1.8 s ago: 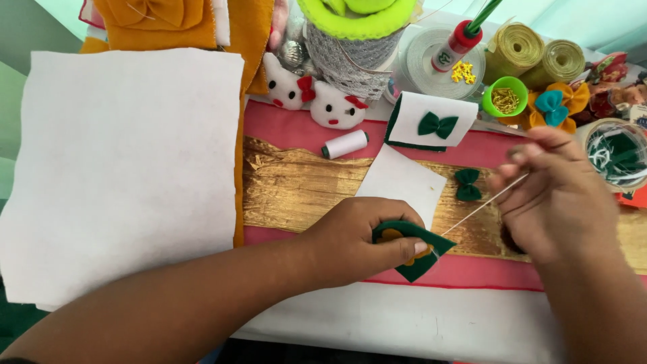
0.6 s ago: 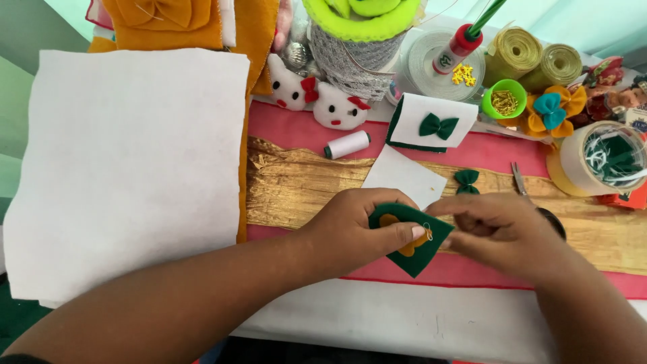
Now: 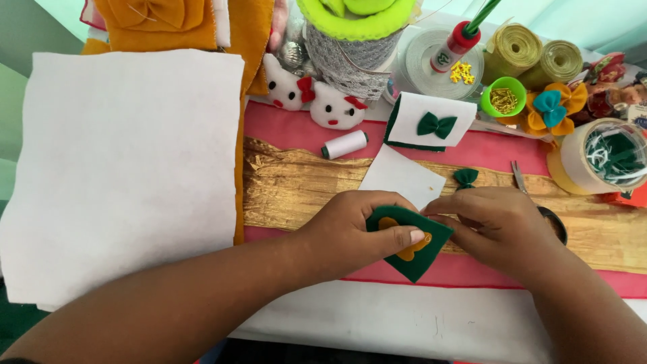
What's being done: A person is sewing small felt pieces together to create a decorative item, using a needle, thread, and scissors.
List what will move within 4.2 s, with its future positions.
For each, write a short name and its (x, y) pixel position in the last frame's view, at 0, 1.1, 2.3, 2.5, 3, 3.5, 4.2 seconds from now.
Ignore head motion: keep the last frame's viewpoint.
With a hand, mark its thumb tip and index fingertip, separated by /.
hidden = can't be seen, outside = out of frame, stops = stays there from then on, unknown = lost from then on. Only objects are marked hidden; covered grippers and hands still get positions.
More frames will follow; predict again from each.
sewing needle with white thread: (423, 212) hidden hidden hidden (437, 190) (430, 204) hidden
left hand: (418, 234)/(415, 234) (415, 225)/(408, 225) (410, 220)/(424, 192) (407, 214)/(423, 183) (408, 209)/(418, 194) (408, 210)/(415, 200) (417, 225)/(427, 211)
right hand: (437, 218)/(429, 212) (448, 212)/(429, 213) (426, 219)/(429, 226) (472, 218)/(442, 212) (447, 193)/(438, 191) (438, 210)/(426, 210) (429, 224)/(414, 216)

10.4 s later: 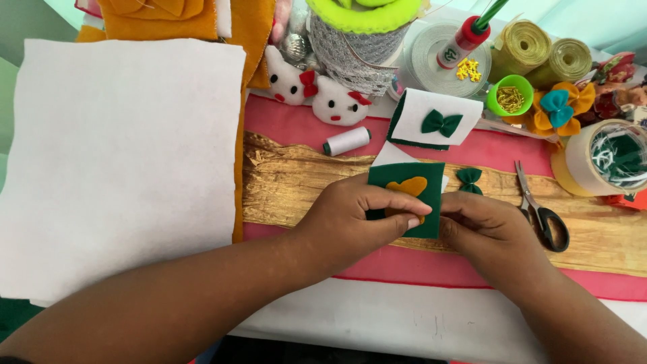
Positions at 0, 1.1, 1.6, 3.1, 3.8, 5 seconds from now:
left hand: (411, 218)/(426, 209) (396, 196)/(410, 184) (383, 181)/(398, 164) (402, 210)/(416, 203) (405, 213)/(419, 208) (405, 218)/(425, 210)
right hand: (436, 221)/(419, 213) (508, 283)/(499, 281) outside (416, 229)/(414, 233) (416, 230)/(413, 232) (429, 226)/(435, 209)

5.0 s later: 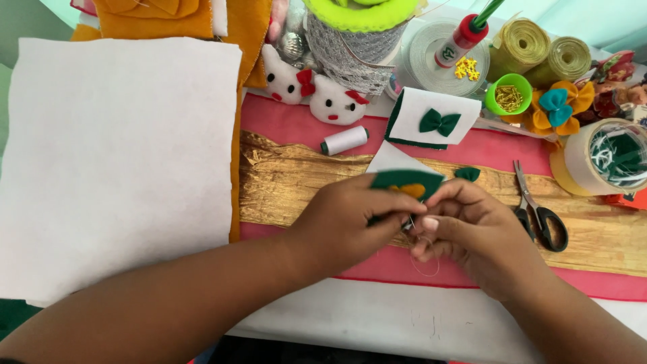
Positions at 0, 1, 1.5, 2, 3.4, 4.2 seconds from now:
sewing needle with white thread: (412, 220) (501, 167) (549, 138) (609, 152) hidden hidden
left hand: (401, 216)/(422, 207) (416, 219)/(425, 200) (409, 220)/(425, 206) (403, 216)/(424, 206) (405, 219)/(423, 209) (409, 221)/(431, 199)
right hand: (426, 223)/(432, 207) (449, 200)/(448, 205) (569, 139)/(556, 131) (643, 132)/(633, 145) outside/(644, 159) (441, 207)/(428, 197)

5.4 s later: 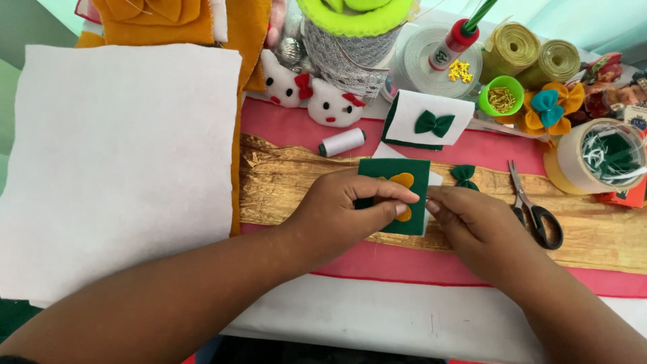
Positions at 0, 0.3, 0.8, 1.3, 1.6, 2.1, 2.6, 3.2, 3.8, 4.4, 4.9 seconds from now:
left hand: (402, 205)/(417, 197) (398, 203)/(416, 198) (404, 211)/(420, 199) (405, 210)/(418, 203) (406, 211)/(419, 203) (406, 211)/(419, 203) (405, 213)/(420, 206) stops
right hand: (431, 206)/(410, 196) (440, 214)/(422, 198) (431, 210)/(423, 214) (434, 214)/(417, 208) (436, 215)/(417, 206) (432, 215)/(414, 210) stops

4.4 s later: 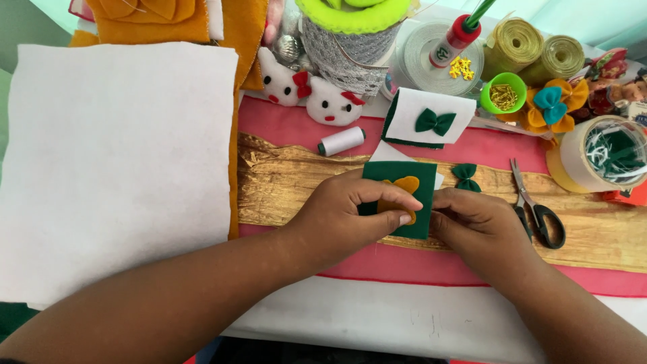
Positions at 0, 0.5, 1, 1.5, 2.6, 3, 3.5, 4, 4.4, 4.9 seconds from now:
sewing needle with white thread: hidden hidden hidden hidden (402, 214) (420, 236) (418, 232) (416, 228) (415, 226) (419, 217)
left hand: (404, 217)/(416, 205) (406, 217)/(418, 206) (404, 214)/(418, 205) (405, 217)/(418, 207) (406, 214)/(405, 205) (393, 209)/(410, 207) (374, 169)/(390, 165) (361, 158)/(379, 156) (392, 197)/(403, 186) (397, 215)/(410, 203)
right hand: (431, 216)/(413, 213) (430, 219)/(413, 214) (430, 217)/(415, 210) (432, 217)/(412, 208) (413, 231)/(411, 212) (433, 245)/(432, 242) (486, 362)/(475, 352) outside (428, 229)/(419, 231) (430, 234)/(429, 224)

